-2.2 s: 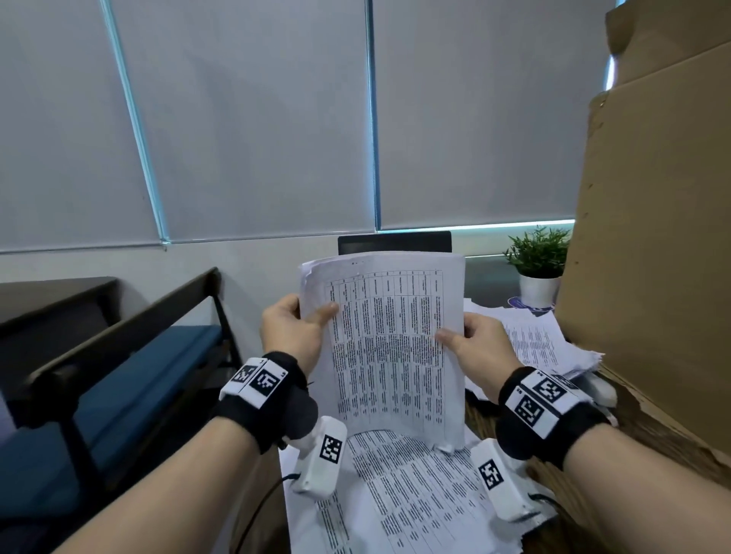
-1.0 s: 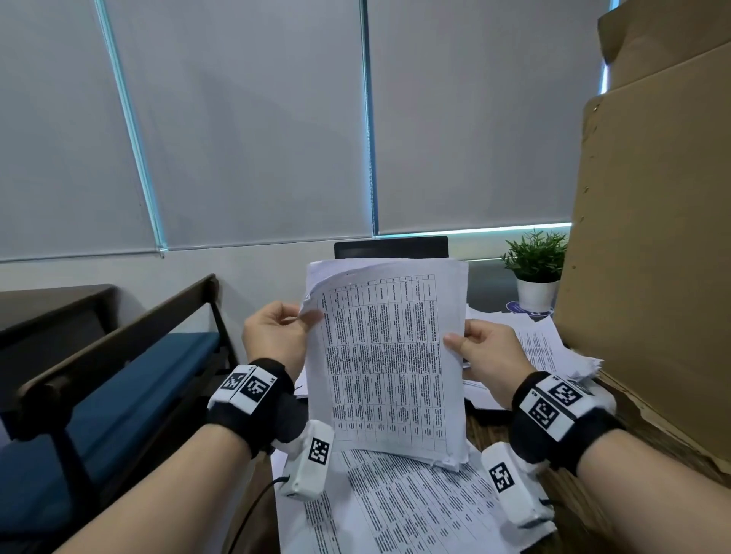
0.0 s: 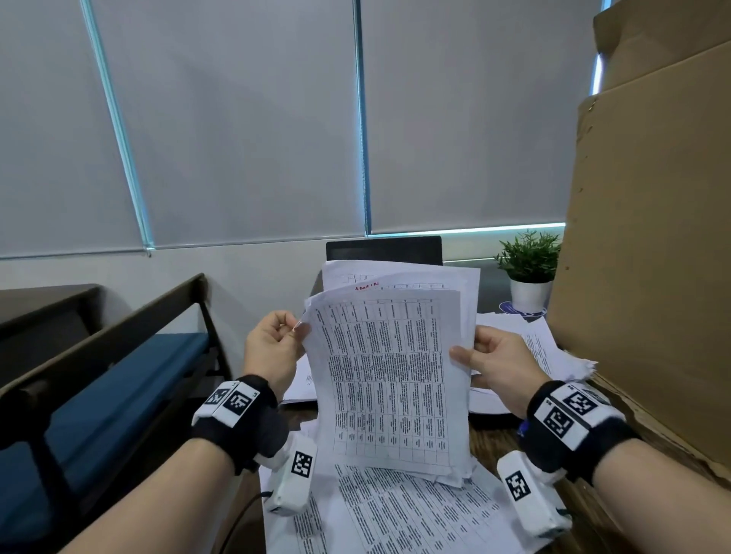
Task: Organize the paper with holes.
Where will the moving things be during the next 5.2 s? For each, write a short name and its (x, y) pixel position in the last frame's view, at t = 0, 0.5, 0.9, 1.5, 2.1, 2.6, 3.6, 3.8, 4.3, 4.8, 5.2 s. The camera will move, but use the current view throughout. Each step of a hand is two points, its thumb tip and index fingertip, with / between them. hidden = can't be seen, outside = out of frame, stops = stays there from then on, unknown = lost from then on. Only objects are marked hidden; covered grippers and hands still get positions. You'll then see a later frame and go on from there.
printed table sheets: (386, 379) (351, 358) (337, 365) (349, 372) (336, 370) stops
printed sheets with red writing: (402, 360) (433, 306) (448, 318) (425, 342) (431, 341) stops
printed table sheets with torn corner: (411, 514) (411, 514) (411, 514) (411, 514) (411, 514) (413, 497) (412, 474) (412, 475) (421, 489) (443, 520) (443, 527)
blue staple remover: hidden hidden (547, 448) (547, 448) hidden hidden hidden (535, 439) (497, 415) (385, 428) (366, 432)
left hand: (302, 324)/(295, 327) (277, 322)/(282, 320) (286, 328)/(302, 328) (328, 372)/(319, 345) (296, 417)/(287, 413) (303, 435)/(302, 437) (356, 396)/(358, 398) (367, 402)/(362, 399) (372, 388)/(359, 406) (364, 395)/(355, 415) (350, 409)/(359, 418)
right hand: (452, 349)/(446, 337) (471, 294)/(466, 282) (489, 293)/(478, 289) (434, 317)/(434, 309) (412, 435)/(416, 425) (427, 475)/(423, 445) (532, 450)/(512, 428) (546, 448)/(520, 418) (498, 438)/(496, 413) (386, 443)/(399, 434) (366, 429)/(364, 418)

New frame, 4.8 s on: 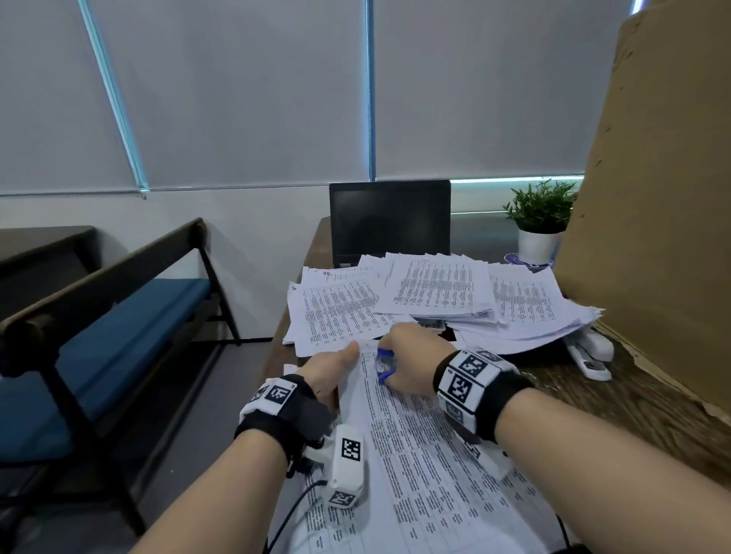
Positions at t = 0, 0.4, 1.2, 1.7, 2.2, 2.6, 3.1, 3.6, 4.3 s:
blue staple remover: (385, 364) (366, 368) (370, 362) (367, 370) (376, 359) (382, 366) (391, 378) (481, 366) (501, 358)
left hand: (366, 332)/(356, 353) (352, 346)/(360, 355) (354, 353)/(357, 364) (356, 359)/(360, 367) (360, 355)/(360, 374) (356, 354)/(357, 377) (356, 359)/(353, 379) (338, 371)/(335, 366) (366, 358)/(357, 366)
right hand: (386, 376)/(400, 368) (367, 364)/(365, 354) (367, 373)/(369, 358) (370, 376)/(371, 366) (380, 364)/(369, 358) (384, 373)/(371, 362) (398, 382)/(381, 381) (485, 373)/(477, 366) (497, 375)/(507, 360)

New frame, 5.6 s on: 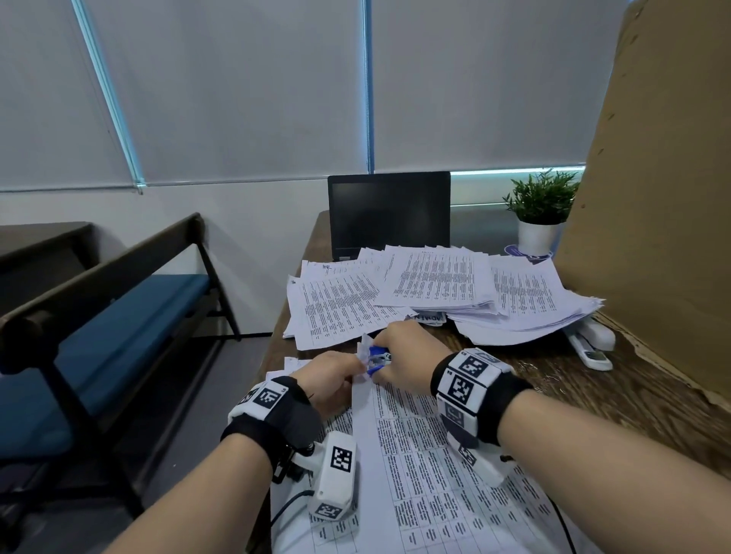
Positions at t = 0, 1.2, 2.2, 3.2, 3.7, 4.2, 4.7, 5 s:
printed table sheets with torn corner: (428, 445) (429, 445) (430, 438) (447, 434) (453, 428) (441, 394) (442, 375) (438, 359)
blue staple remover: (378, 359) (380, 357) (396, 360) (486, 349) (507, 352) (482, 323) (497, 298) (498, 284)
left hand: (360, 377)/(374, 375) (371, 367)/(371, 375) (380, 346)/(361, 363) (398, 349)/(385, 354) (403, 358)/(391, 335) (370, 329)/(340, 293) (380, 323)/(361, 292) (365, 294)/(358, 289)
right hand: (373, 373)/(385, 369) (386, 369)/(375, 362) (389, 371)/(394, 366) (488, 356)/(499, 359) (496, 371)/(516, 361) (471, 332)/(471, 324) (490, 307)/(480, 295) (482, 287)/(477, 278)

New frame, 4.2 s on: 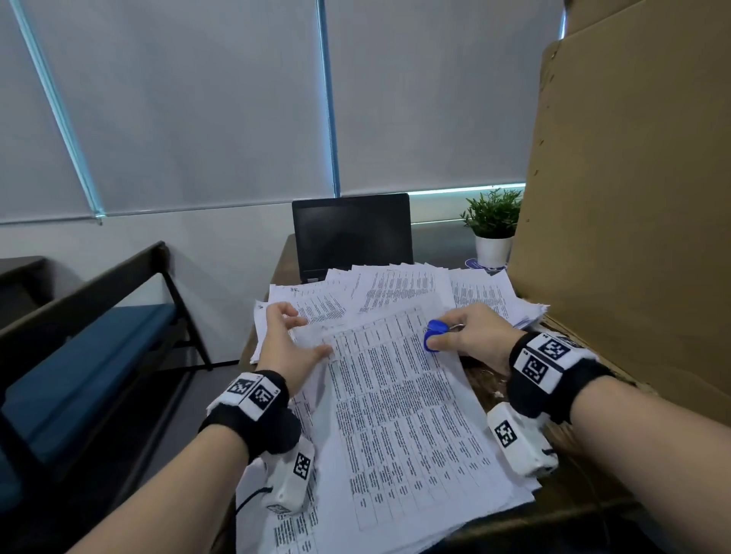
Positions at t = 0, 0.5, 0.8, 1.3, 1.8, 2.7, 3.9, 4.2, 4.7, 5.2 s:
printed table sheets with torn corner: (402, 406) (401, 386) (396, 372) (362, 314) (361, 314) (317, 321) hidden hidden hidden hidden
printed sheets marked ADMIN: hidden hidden hidden hidden hidden (403, 273) (353, 367) (352, 377) (359, 392) (354, 392)
blue staple remover: (436, 335) (447, 310) (444, 297) (425, 267) (406, 316) (429, 273) (413, 299) (352, 275) (356, 277) (356, 284)
left hand: (332, 348)/(301, 315) (341, 342)/(321, 313) (325, 314)/(318, 310) (314, 272)/(307, 266) (319, 305)/(315, 305) (270, 302)/(263, 300) (294, 291)/(304, 274) (306, 285)/(323, 276) (324, 299)/(340, 298) (334, 279)/(344, 296)
right hand: (426, 344)/(427, 336) (441, 319)/(432, 308) (428, 301)/(428, 293) (419, 270)/(412, 258) (396, 324)/(394, 314) (415, 277)/(420, 268) (394, 312)/(415, 313) (345, 284)/(349, 283) (346, 284)/(355, 280) (347, 289)/(356, 286)

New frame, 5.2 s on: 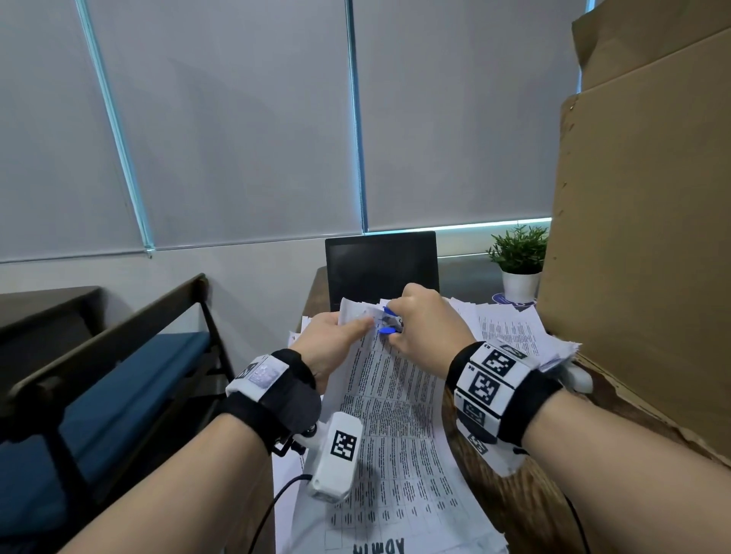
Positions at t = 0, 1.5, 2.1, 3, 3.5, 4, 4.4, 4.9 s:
printed sheets marked ADMIN: (388, 425) (385, 433) (387, 430) (428, 313) (424, 321) stops
blue staple remover: (389, 321) (473, 374) (505, 431) (517, 447) (517, 447) (527, 440) (468, 403) (442, 440)
stapled printed table sheets: (377, 491) (377, 491) (377, 491) (377, 491) (377, 491) (377, 491) (377, 491) (399, 497)
left hand: (370, 316)/(378, 332) (362, 325)/(374, 340) (364, 329)/(366, 336) (380, 354)/(385, 353) (379, 351)/(378, 345) (373, 406)/(368, 411) (319, 436)/(301, 431) (298, 437)/(289, 426)
right hand: (382, 326)/(390, 323) (471, 377)/(478, 375) (516, 443)/(511, 422) (466, 324)/(467, 311) (465, 345)/(459, 348) (505, 445)/(493, 421) (465, 419)/(455, 380) (436, 453)/(423, 418)

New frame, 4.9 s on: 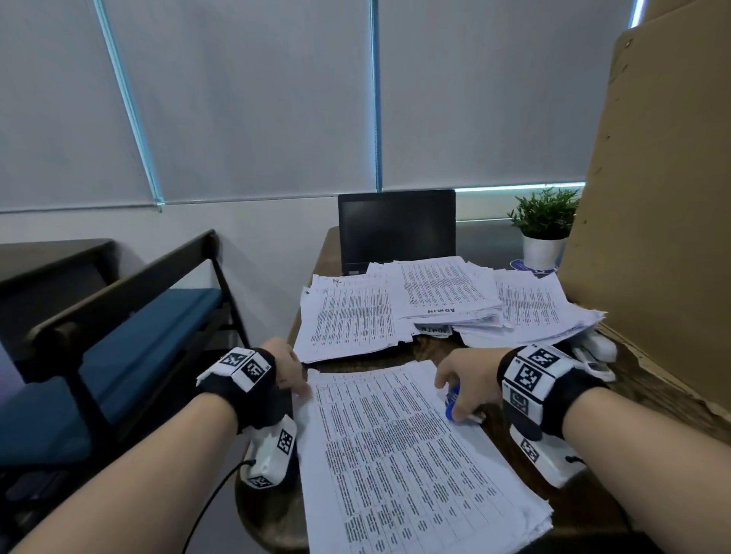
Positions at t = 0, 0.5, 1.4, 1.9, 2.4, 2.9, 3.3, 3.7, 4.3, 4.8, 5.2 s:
blue staple remover: (453, 401) (439, 378) (402, 361) (403, 357) (414, 345) (438, 337) (519, 385) (497, 365) (387, 343) (383, 341) (385, 348)
stapled printed table sheets: (405, 451) (414, 445) (426, 459) (434, 459) (426, 446) (418, 440) (424, 443) (422, 439) (415, 438) (420, 447) (423, 453)
left hand: (308, 391)/(299, 379) (337, 361)/(339, 359) (382, 357)/(386, 365) (401, 349)/(389, 368) (385, 344)/(381, 349) (369, 344)/(372, 357) (373, 365)/(366, 363) (368, 346)/(361, 355) (359, 335)/(363, 343) (367, 338)/(377, 349) (372, 339)/(379, 351)
right hand: (448, 413)/(436, 378) (434, 394)/(429, 369) (399, 368)/(419, 366) (401, 362)/(403, 352) (413, 346)/(409, 347) (436, 339)/(431, 341) (518, 393)/(534, 387) (496, 375)/(510, 365) (381, 352)/(396, 351) (372, 345)/(386, 343) (375, 351)/(389, 345)

